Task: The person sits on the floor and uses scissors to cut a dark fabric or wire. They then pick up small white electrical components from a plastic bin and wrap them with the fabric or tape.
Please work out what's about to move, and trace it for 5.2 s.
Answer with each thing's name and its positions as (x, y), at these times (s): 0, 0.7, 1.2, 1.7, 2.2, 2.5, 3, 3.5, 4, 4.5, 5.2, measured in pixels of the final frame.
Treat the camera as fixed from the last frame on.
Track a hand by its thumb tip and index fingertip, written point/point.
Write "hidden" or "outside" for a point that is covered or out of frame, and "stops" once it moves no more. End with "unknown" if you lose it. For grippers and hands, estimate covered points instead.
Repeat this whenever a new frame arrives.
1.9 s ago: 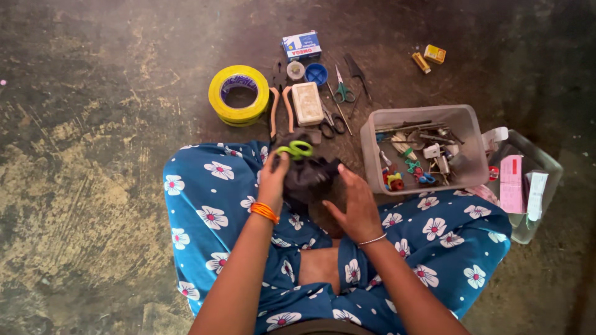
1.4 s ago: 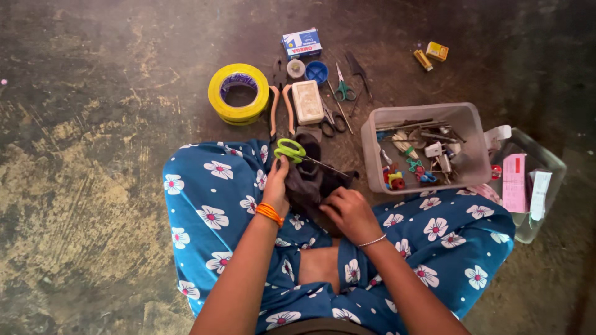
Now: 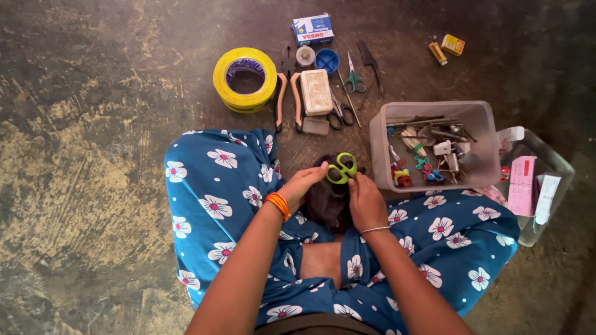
green-handled scissors: (339, 173) (351, 159) (347, 175) (352, 170) (342, 180) (342, 178) (340, 179) (339, 180) (342, 177) (346, 173) (352, 183)
dark cloth: (328, 197) (339, 176) (334, 175) (336, 175) (331, 169) (330, 168) (338, 173) (326, 165) (339, 170) (330, 167) (337, 175)
left hand: (324, 166)/(332, 174) (335, 195)/(345, 186) (321, 182)/(327, 172) (320, 192)/(334, 181) (319, 178)/(331, 163) (319, 180)/(335, 165) (331, 194)/(346, 184) (317, 174)/(321, 167) (328, 186)/(341, 176) (317, 182)/(327, 175) (328, 186)/(340, 174)
right hand: (351, 179)/(354, 174) (357, 182)/(353, 184) (350, 181)/(346, 182) (353, 182)/(350, 184) (346, 184)/(343, 182) (345, 184)/(344, 179) (345, 188)/(343, 190) (343, 189)/(338, 188) (354, 184)/(353, 180) (355, 184)/(351, 168) (353, 187)/(358, 160)

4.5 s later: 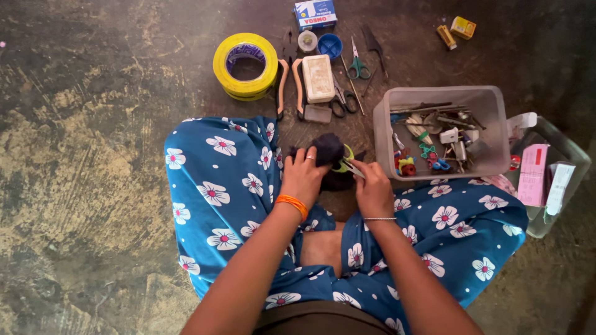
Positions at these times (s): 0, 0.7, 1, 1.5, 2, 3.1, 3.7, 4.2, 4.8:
green-handled scissors: (347, 164) (353, 174) (344, 150) (344, 156) (319, 129) (305, 155) (362, 150) (355, 180) (360, 167)
dark cloth: (331, 158) (337, 166) (341, 170) (315, 162) (320, 172) (323, 185) (314, 169) (333, 162) (325, 162)
left hand: (318, 174)/(328, 166) (329, 177)/(341, 165) (337, 193)/(349, 186) (301, 163)/(304, 137) (307, 146)/(313, 135) (326, 169)/(316, 148) (293, 139)/(279, 132) (331, 175)/(348, 162) (308, 153)/(307, 130)
right hand: (357, 175)/(352, 159) (354, 178)/(360, 151) (359, 179)/(368, 151) (358, 179)/(365, 167) (326, 159)/(335, 143) (308, 153)/(303, 140) (379, 152)/(380, 145) (362, 183)/(366, 180) (378, 180)/(383, 180)

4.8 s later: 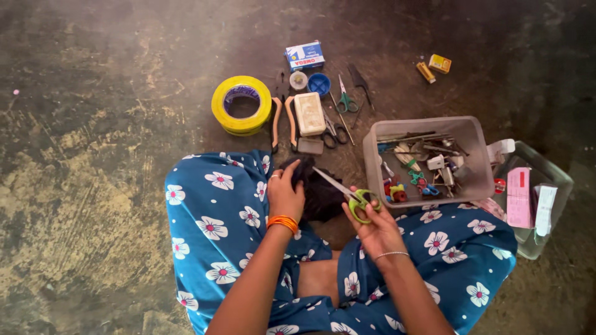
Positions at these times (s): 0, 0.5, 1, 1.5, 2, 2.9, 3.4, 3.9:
green-handled scissors: (350, 194) (351, 153) (343, 193) (342, 189) (338, 183) (339, 200) (332, 192) (337, 199)
left hand: (300, 183)/(299, 161) (292, 171)/(280, 156) (293, 172)/(282, 155) (296, 176)/(286, 158) (296, 176)/(286, 158) (295, 174)/(285, 158) (285, 168)/(277, 155) (286, 172)/(292, 163)
right hand: (368, 206)/(373, 206) (368, 167)/(370, 162) (346, 207)/(346, 198) (347, 207)/(347, 205) (353, 206)/(350, 200) (341, 208)/(346, 197) (333, 217)/(345, 179) (332, 208)/(357, 174)

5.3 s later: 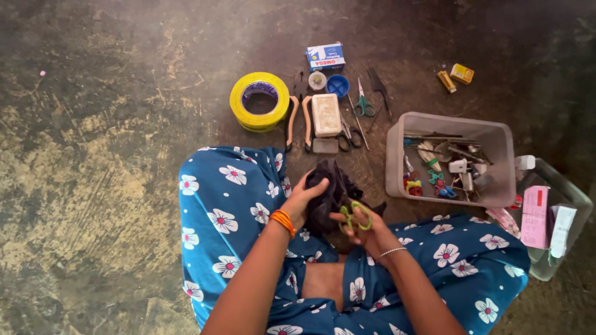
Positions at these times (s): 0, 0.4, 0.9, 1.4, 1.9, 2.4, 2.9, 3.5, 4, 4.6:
green-handled scissors: (351, 210) (339, 208) (344, 206) (353, 214) (354, 212) (359, 212) (362, 203) (364, 199) (339, 191) (342, 170)
dark cloth: (332, 198) (329, 197) (320, 192) (318, 191) (333, 194) (321, 191) (339, 191) (333, 198) (326, 208) (330, 202)
left hand: (325, 180)/(326, 169) (323, 179)/(315, 168) (300, 166)/(296, 161) (293, 161)/(278, 151) (324, 190)/(330, 175) (290, 163)/(284, 152) (333, 202)/(344, 190) (332, 186)/(335, 186) (332, 193)/(326, 178) (320, 180)/(314, 171)
right hand: (358, 206)/(345, 208) (359, 205)/(327, 216) (363, 204)/(334, 215) (370, 214)/(341, 207) (358, 205)/(348, 217) (372, 224)/(356, 227) (371, 200)/(353, 207) (375, 199)/(356, 205) (353, 209)/(346, 209) (364, 198)/(358, 176)

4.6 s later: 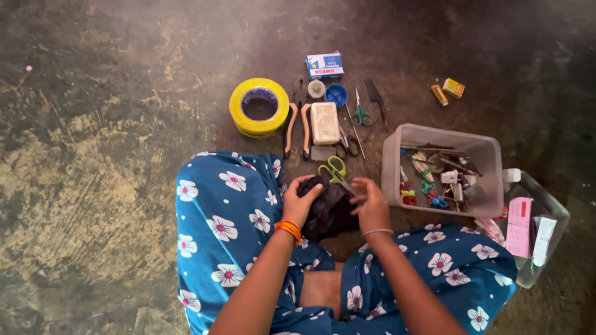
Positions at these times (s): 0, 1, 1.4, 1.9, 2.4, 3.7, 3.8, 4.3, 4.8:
green-handled scissors: (339, 178) (346, 150) (315, 99) (267, 49) stops
left hand: (319, 187)/(313, 178) (315, 184)/(310, 177) (318, 191)/(313, 183) (317, 189)/(312, 181) (305, 180)/(294, 171) (313, 182)/(304, 169) stops
right hand: (362, 205)/(356, 184) (345, 177)/(352, 159) (322, 133)/(325, 106) (335, 140)/(346, 105) (386, 149)/(402, 116) (422, 169)/(434, 157) (436, 166)/(453, 152) (438, 188)/(447, 164) (457, 179)/(464, 168)

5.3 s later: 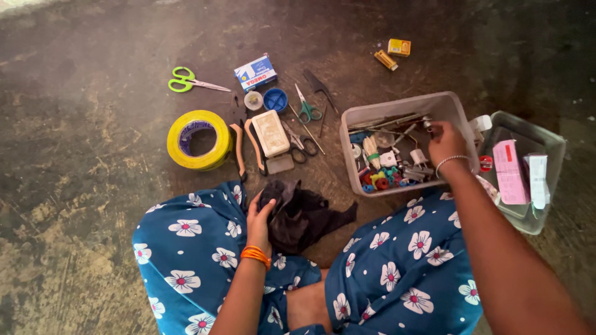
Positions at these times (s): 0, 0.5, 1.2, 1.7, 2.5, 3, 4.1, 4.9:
dark cloth: (300, 217) (300, 218) (302, 218) (302, 223) (314, 244) (315, 242) (311, 242) (309, 240)
small white electrical component: (427, 123) (421, 135) (448, 137) (330, 200) (313, 209) (314, 209) (311, 206) (310, 205)
left hand: (272, 202)/(266, 190) (272, 202)/(268, 191) (274, 202)/(269, 191) (283, 205)/(277, 190) (302, 206)/(309, 209) (304, 209)/(308, 208) (304, 209)/(306, 203) (302, 209)/(305, 201)
right hand: (434, 141)/(435, 126) (418, 147)/(429, 129) (437, 146)/(456, 131) (326, 214)/(329, 194) (311, 218)/(317, 215) (316, 218)/(322, 213) (313, 216)/(318, 212) (310, 217)/(315, 210)

